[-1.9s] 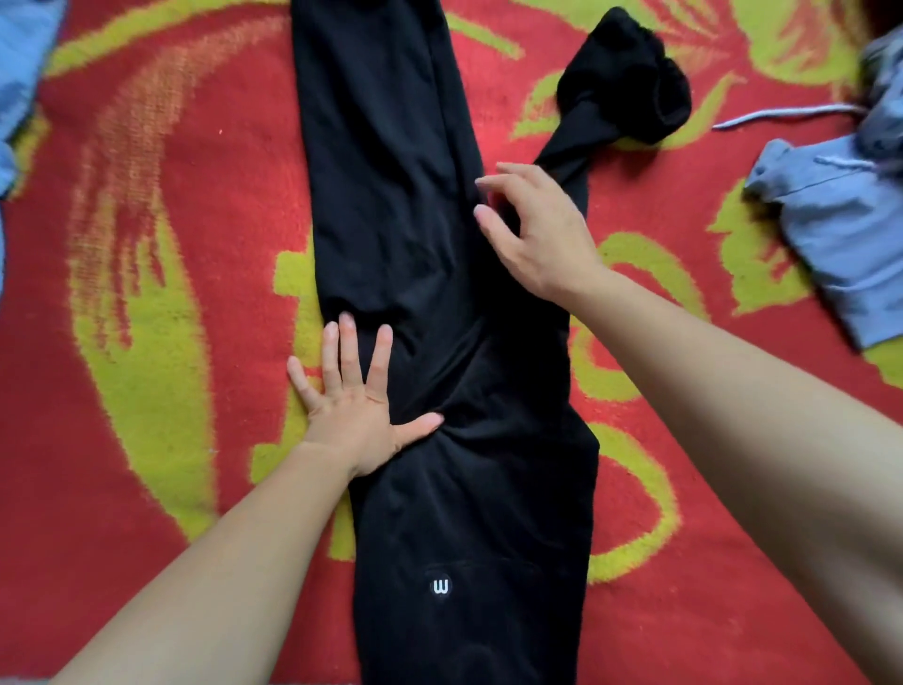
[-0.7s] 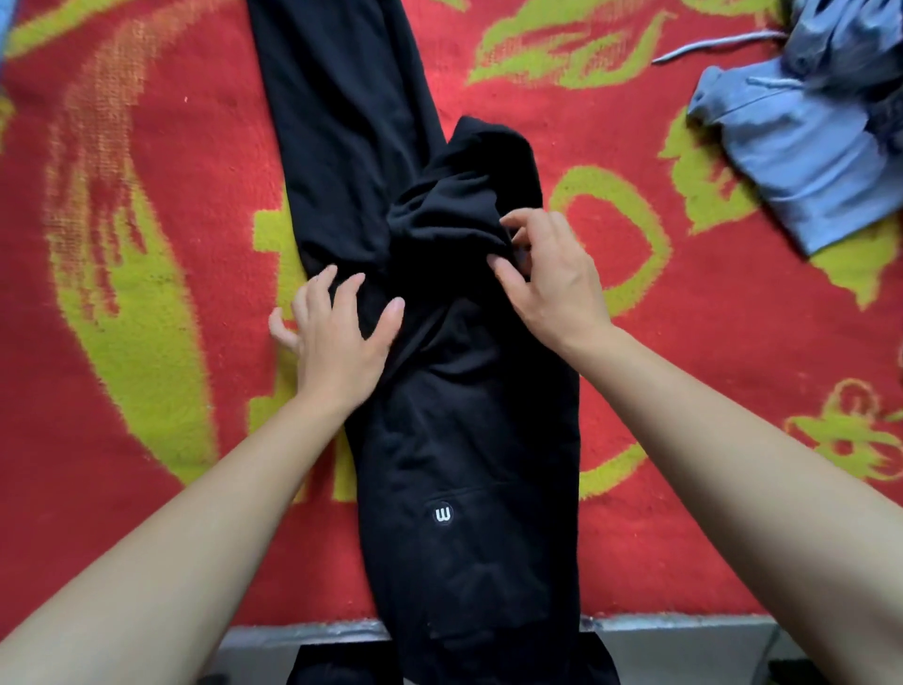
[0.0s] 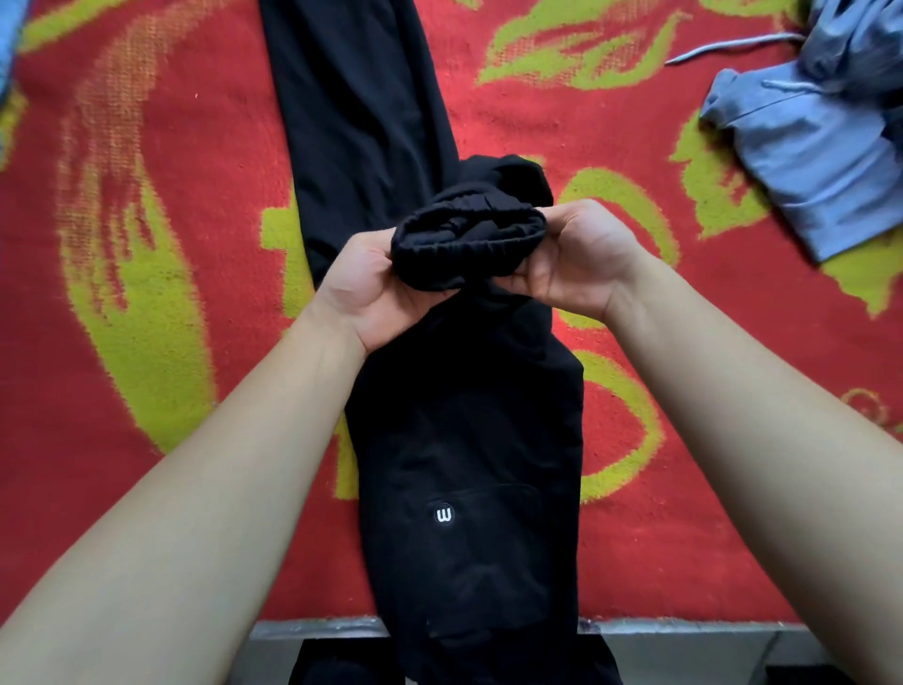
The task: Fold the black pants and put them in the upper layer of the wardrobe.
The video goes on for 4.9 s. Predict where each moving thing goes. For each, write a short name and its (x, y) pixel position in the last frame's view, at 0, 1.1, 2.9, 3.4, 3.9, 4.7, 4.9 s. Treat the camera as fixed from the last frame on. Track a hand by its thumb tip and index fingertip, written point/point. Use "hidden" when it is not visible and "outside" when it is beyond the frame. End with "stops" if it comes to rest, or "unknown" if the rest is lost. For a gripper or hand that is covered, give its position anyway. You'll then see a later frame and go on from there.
black pants: (451, 339) (430, 296) hidden (372, 201) (391, 226) (380, 236) (384, 250)
left hand: (434, 229)/(473, 219) (270, 59)/(284, 89) (280, 100)/(228, 33) (274, 98)/(208, 20) (275, 95)/(220, 25) outside outside
right hand: (512, 225)/(474, 218) (438, 10)/(440, 31) unknown

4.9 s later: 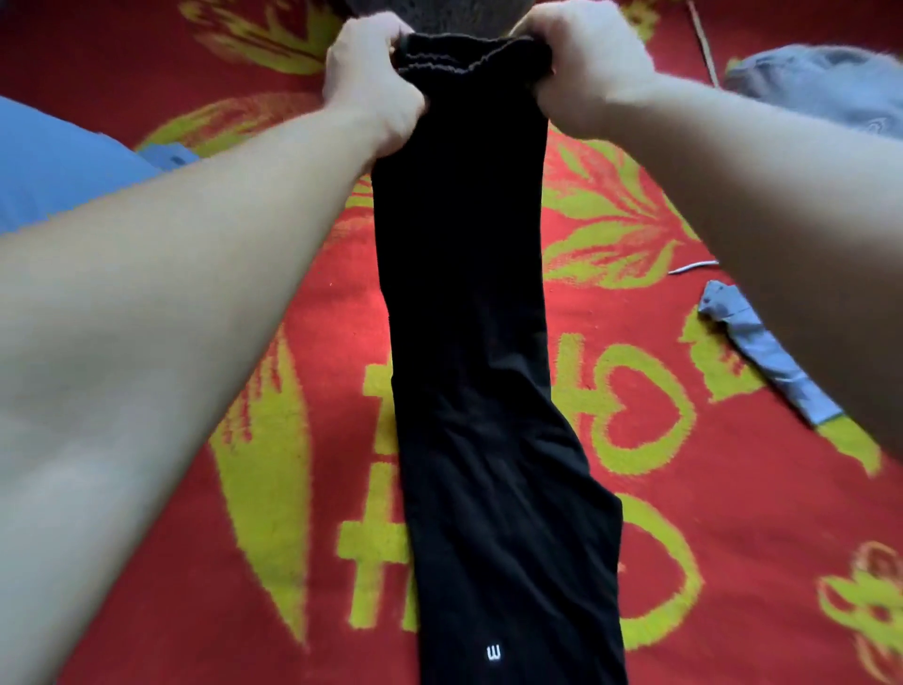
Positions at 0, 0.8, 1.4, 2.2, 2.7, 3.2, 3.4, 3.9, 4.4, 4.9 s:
black pants: (480, 417) (500, 536) (503, 511) (502, 480) (506, 465) (504, 467) (512, 498) (523, 605) (523, 619) (517, 606)
left hand: (419, 100)/(421, 67) (452, 541)/(458, 500) (457, 376)/(440, 335) (373, 275)/(356, 241) (458, 323)/(443, 282) (442, 303)/(435, 286) (433, 319)/(436, 299) (455, 632)/(474, 586) (480, 562)/(467, 503) (476, 636)/(451, 510)
right hand: (546, 74)/(517, 56) (565, 515)/(532, 487) (549, 364)/(535, 322) (520, 283)/(523, 302) (490, 330)/(501, 285) (501, 308)/(520, 268) (528, 323)/(553, 300) (595, 599)/(560, 561) (549, 551)/(549, 495) (542, 620)/(541, 521)

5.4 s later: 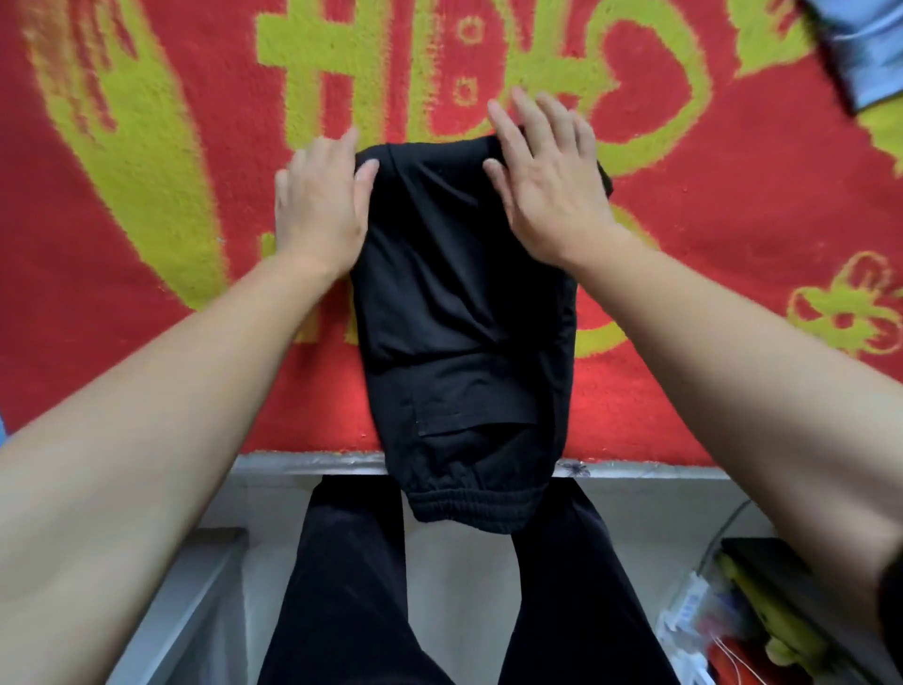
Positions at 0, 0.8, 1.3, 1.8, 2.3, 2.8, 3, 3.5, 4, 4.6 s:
black pants: (466, 318) (469, 327) (502, 311) (492, 386) (487, 383) (482, 381) (477, 378) (384, 540) hidden hidden
left hand: (369, 163)/(350, 135) (385, 214)/(382, 182) (371, 187)/(390, 148) (412, 508)/(419, 455) (445, 413)/(387, 396) (452, 417)/(399, 404) (455, 415)/(407, 399) (271, 588)/(204, 498) unknown
right hand: (497, 161)/(502, 112) (535, 205)/(546, 144) (633, 170)/(676, 89) (554, 489)/(538, 431) (554, 406)/(589, 372) (533, 420)/(556, 385) (516, 415)/(533, 380) (551, 604)/(607, 520) unknown

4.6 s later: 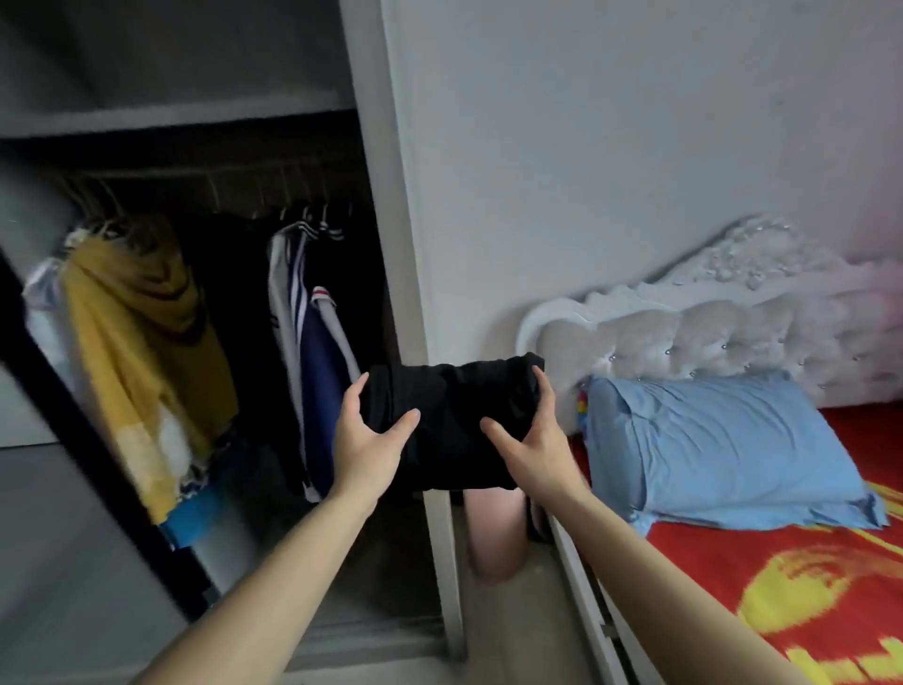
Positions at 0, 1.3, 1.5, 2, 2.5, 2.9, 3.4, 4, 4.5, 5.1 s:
black pants: (451, 424) (214, 18) (277, 84) (258, 80) (310, 91) (324, 96) (323, 95) (252, 82) hidden hidden
left hand: (417, 408)/(370, 370) outside (226, 35)/(226, 61) (215, 78)/(238, 69) (277, 93)/(277, 79) (282, 104)/(280, 69) (280, 96)/(283, 73) (177, 20)/outside (365, 99)/(369, 34) outside
right hand: (485, 418)/(535, 361) outside (263, 36)/(309, 54) (224, 57)/(244, 28) (306, 95)/(300, 64) (345, 97)/(332, 75) (338, 95)/(331, 71) (268, 40)/(274, 1) (459, 167)/(486, 74) unknown

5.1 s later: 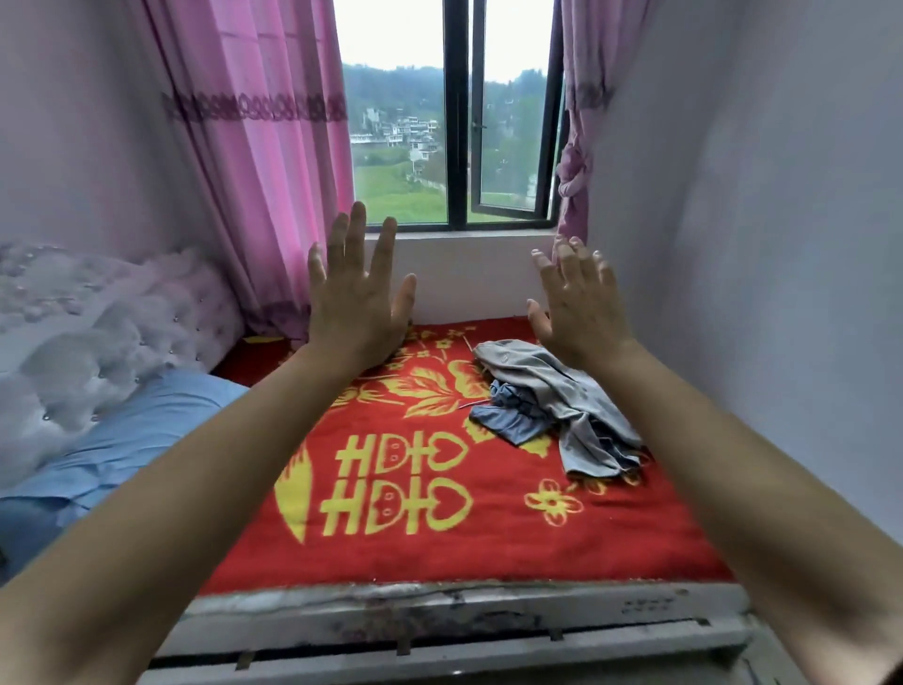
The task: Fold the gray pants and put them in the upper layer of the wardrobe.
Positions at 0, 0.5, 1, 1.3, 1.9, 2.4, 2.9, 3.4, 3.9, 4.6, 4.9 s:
gray pants: (564, 395) (564, 395) (564, 395) (564, 395) (564, 395) (564, 395) (548, 411) (530, 450) (507, 493) (509, 508) (513, 500)
left hand: (409, 278)/(385, 218) (462, 269)/(450, 236) (529, 332)/(522, 309) (544, 382)/(535, 363) (567, 484)/(569, 461) (516, 467)/(514, 454) (500, 422)/(507, 440) (507, 452)/(506, 448) (427, 470)/(424, 477) (463, 459)/(457, 477) (464, 451)/(452, 480)
right hand: (531, 305)/(544, 255) (553, 300)/(557, 268) (611, 351)/(617, 328) (617, 396)/(621, 376) (593, 484)/(594, 475) (558, 410)/(575, 392) (550, 452)/(556, 458) (536, 451)/(542, 462) (500, 473)/(497, 466) (505, 474)/(503, 468) (509, 468)/(514, 478)

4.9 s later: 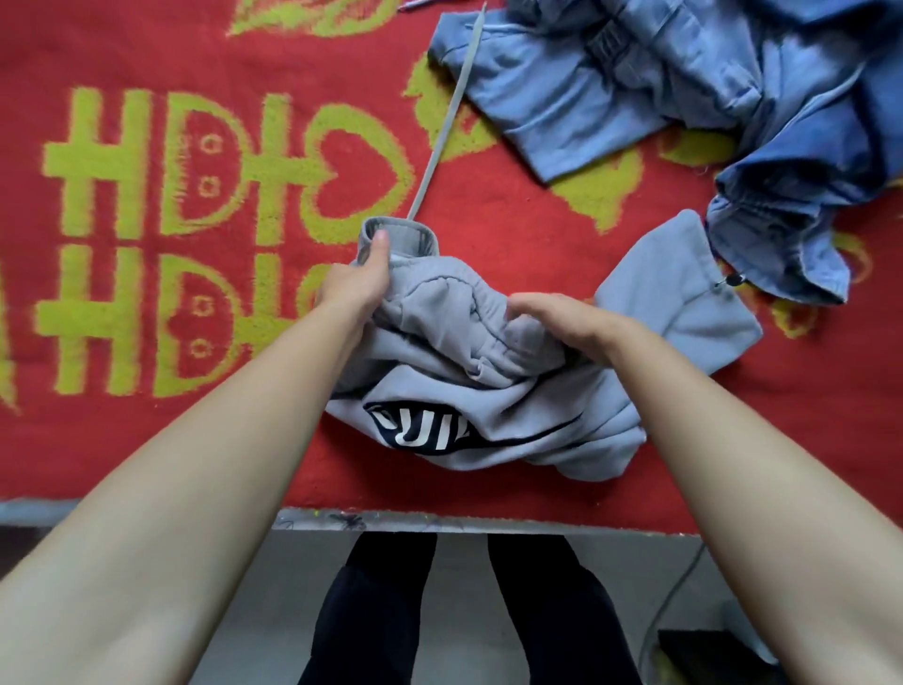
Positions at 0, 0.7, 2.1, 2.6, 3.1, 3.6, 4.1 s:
left hand: (382, 227)/(356, 280) (386, 272)/(399, 231) unknown
right hand: (501, 318)/(508, 335) (461, 325)/(465, 326) unknown

